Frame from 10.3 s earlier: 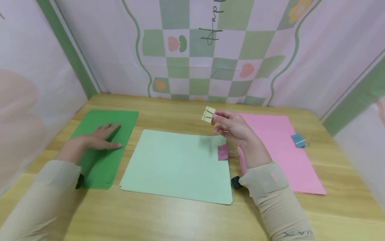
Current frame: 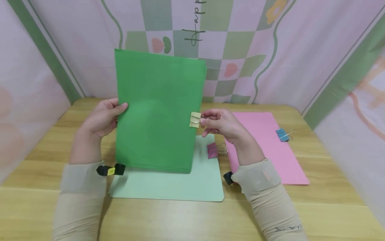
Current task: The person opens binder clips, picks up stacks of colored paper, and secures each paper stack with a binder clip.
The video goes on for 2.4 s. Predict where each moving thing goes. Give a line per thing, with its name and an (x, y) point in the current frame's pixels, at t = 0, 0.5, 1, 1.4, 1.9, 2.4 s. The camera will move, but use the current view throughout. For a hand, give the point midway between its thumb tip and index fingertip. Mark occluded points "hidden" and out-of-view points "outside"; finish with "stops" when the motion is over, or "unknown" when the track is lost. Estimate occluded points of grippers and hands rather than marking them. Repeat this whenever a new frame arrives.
dark green paper stack: (159, 113) (159, 115) (159, 118) (159, 112) (156, 113) (150, 112)
yellow binder clip: (196, 120) (195, 119) (194, 119) (192, 119) (191, 121) (186, 119)
left hand: (139, 103) (140, 104) (140, 104) (139, 102) (139, 101) (132, 100)

